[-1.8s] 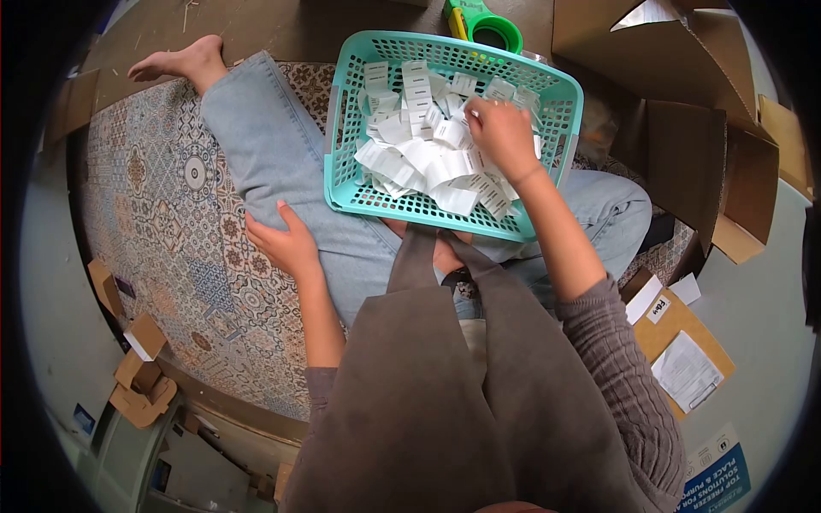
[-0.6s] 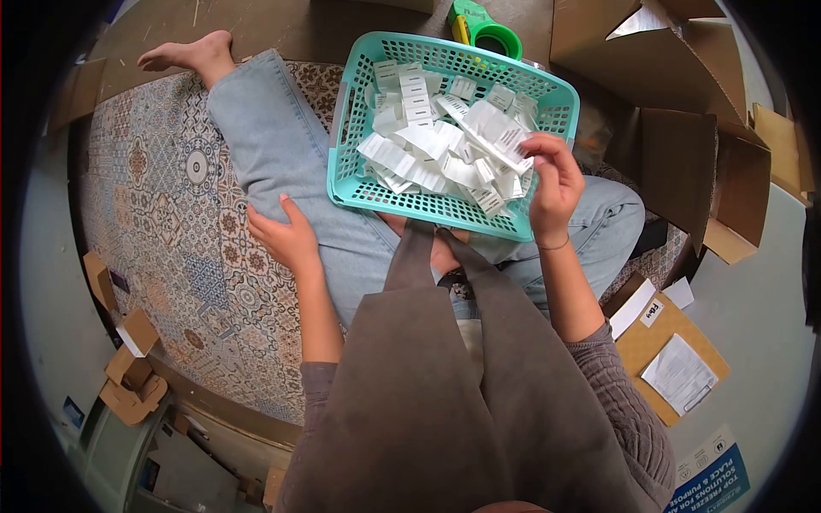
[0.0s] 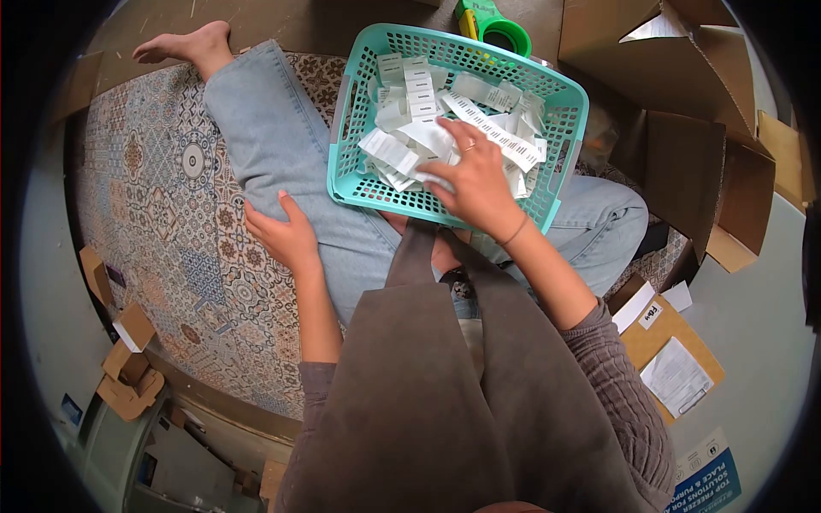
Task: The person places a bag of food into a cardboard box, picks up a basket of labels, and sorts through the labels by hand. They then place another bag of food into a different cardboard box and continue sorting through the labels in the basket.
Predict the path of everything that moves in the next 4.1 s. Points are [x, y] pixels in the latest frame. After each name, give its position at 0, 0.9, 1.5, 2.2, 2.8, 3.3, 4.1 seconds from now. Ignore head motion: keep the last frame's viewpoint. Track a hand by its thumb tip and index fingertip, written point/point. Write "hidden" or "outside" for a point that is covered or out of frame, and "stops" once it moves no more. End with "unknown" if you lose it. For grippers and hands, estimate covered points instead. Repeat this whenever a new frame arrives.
long white barcode label strip: [493, 131] [525, 124] hidden hidden hidden hidden hidden
right hand: [435, 185]/[429, 171] [453, 165]/[456, 141] [494, 132]/[502, 107] [502, 127]/[505, 104] unknown

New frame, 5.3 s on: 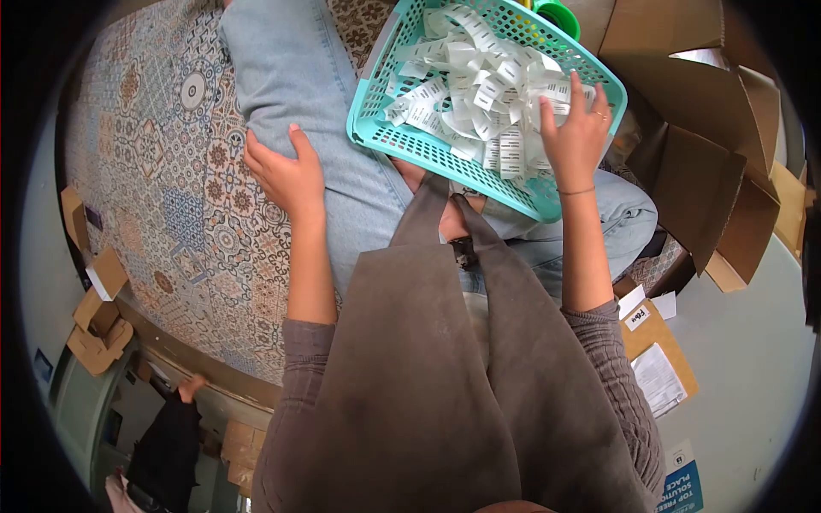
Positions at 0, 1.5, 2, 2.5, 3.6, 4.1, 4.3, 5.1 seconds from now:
turquoise plastic basket: [485, 95] [518, 106] [519, 103] [521, 105] [522, 106] [519, 107] [518, 107] [508, 104]
left hand: [296, 126]/[249, 132] [507, 125]/[504, 124] [550, 122]/[567, 112] [545, 153]/[557, 132] [527, 147]/[527, 132] [530, 115]/[541, 104] [540, 104]/[560, 89] [504, 147]/[524, 124]
right hand: [548, 101]/[570, 77] [457, 174]/[457, 155] [462, 172]/[459, 152] [460, 175]/[459, 145] [458, 181]/[455, 151] [458, 181]/[453, 154] [457, 183]/[449, 161] [448, 189]/[439, 172]

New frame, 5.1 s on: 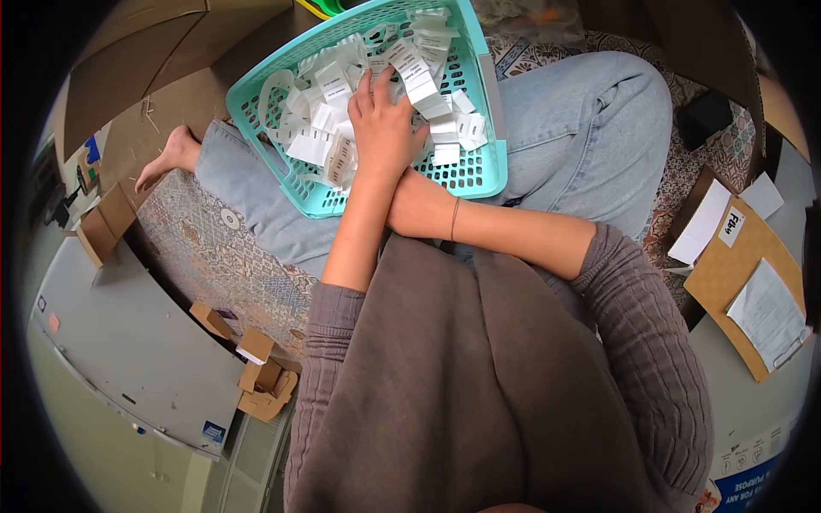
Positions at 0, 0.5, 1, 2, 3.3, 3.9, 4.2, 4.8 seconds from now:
white printed label strip: [337, 151] [337, 151] [344, 116] [351, 118] [320, 137] [351, 114] [356, 118] [297, 125]
left hand: [421, 128]/[415, 96] [424, 124]/[415, 101] [331, 136]/[326, 134] [335, 153]/[329, 148] [289, 137]/[313, 138] [341, 141]/[340, 134] [347, 142]/[344, 139] [292, 152]/[293, 155]
right hand: [382, 209]/[371, 198] [382, 207]/[370, 196] [369, 191]/[361, 182] [366, 126]/[372, 114] [371, 129]/[376, 123] [368, 123]/[369, 122] [375, 111]/[377, 113] outside

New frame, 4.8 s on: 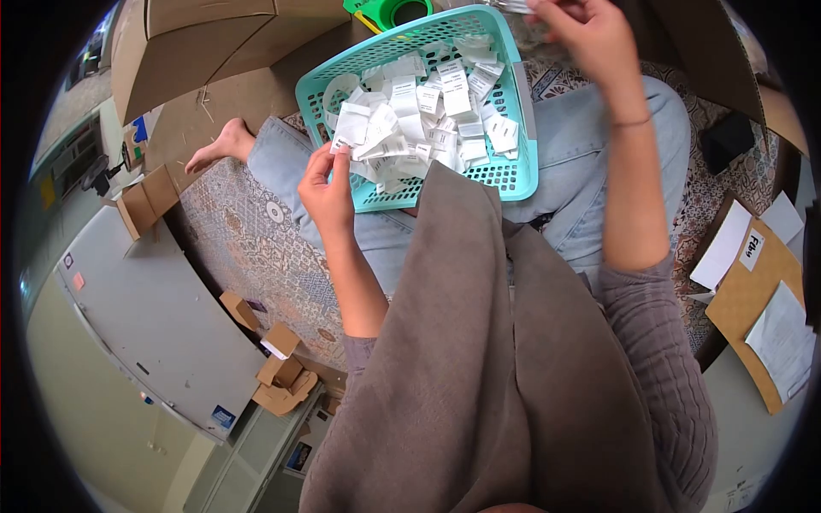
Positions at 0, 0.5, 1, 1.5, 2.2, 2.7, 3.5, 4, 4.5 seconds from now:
white printed label strip: [351, 128] [389, 119] [377, 132] [388, 128] [388, 133] [387, 131] [408, 140] [417, 131] [419, 134]
left hand: [347, 148]/[348, 152] [381, 136]/[379, 136] [370, 153]/[370, 149] [382, 147]/[387, 144] [378, 152]/[382, 149] [377, 151]/[382, 150] [383, 146]/[400, 147] [405, 129]/[415, 124] [405, 128]/[417, 135]
right hand: [534, 6]/[542, 9] [556, 23]/[571, 16] [574, 16]/[578, 24] [575, 26]/[587, 37] [570, 13]/[574, 22] [562, 12]/[573, 22] [438, 100]/[427, 88] [435, 131]/[424, 122] [431, 125]/[432, 120]

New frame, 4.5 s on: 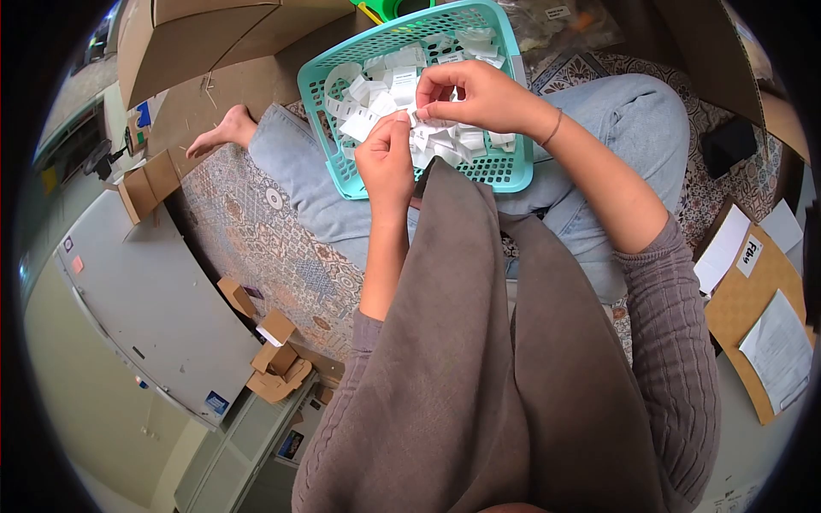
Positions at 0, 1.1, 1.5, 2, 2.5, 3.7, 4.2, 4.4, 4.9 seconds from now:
white printed label strip: [416, 123] [436, 116] [441, 122] [441, 125] [440, 123] [421, 118] [435, 130] [439, 128] [451, 143]
small white sticker label: hidden hidden hidden hidden hidden [421, 99] [430, 109] [434, 109] [450, 60]
left hand: [403, 117]/[415, 125] [425, 118]/[415, 106] [428, 121]/[423, 113] [428, 122]/[423, 116] [426, 120]/[419, 114] [409, 115]/[402, 113] [423, 116]/[406, 103] [427, 117]/[417, 114] [417, 112]/[416, 112]
right hand: [427, 115]/[429, 110] [437, 92]/[437, 93] [440, 97]/[440, 100] [441, 100]/[441, 104] [439, 97]/[439, 100] [434, 93]/[434, 96] [436, 115]/[441, 108] [438, 112]/[445, 105] [457, 63]/[457, 56]

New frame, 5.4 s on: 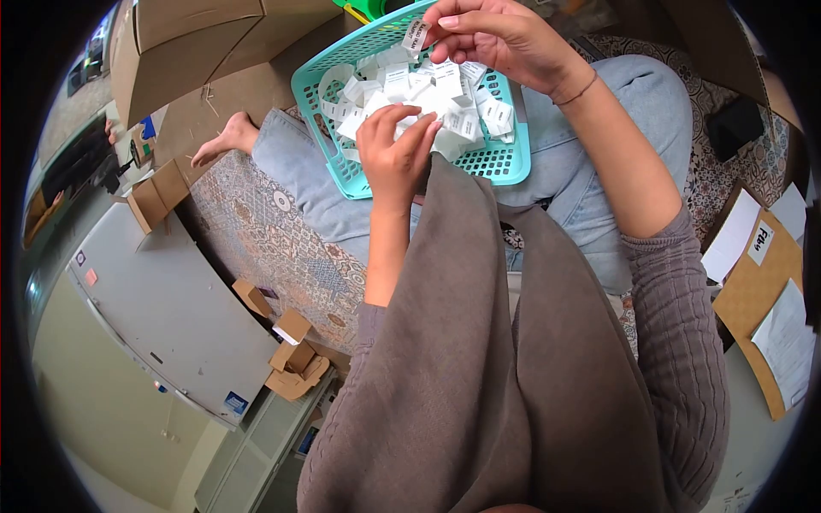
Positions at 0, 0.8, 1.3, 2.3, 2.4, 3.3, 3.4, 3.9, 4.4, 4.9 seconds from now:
white printed label strip: [436, 110] [411, 113] [460, 40] [469, 53] stops
small white sticker label: [414, 36] [397, 54] hidden hidden hidden hidden hidden hidden hidden hidden
left hand: [435, 127]/[431, 120] [421, 135]/[416, 135] [391, 121]/[373, 102] [336, 124]/[339, 121] [335, 123]/[338, 119] [340, 123]/[345, 108] [346, 122]/[351, 108] [448, 164]/[461, 154] [523, 247]/[522, 244] [452, 157]/[461, 154]
right hand: [446, 21]/[428, 23] [440, 113]/[404, 59] [468, 40]/outside [461, 27]/[458, 20] [462, 24]/[461, 18] outside [471, 2]/outside [462, 8]/[473, 4] outside outside

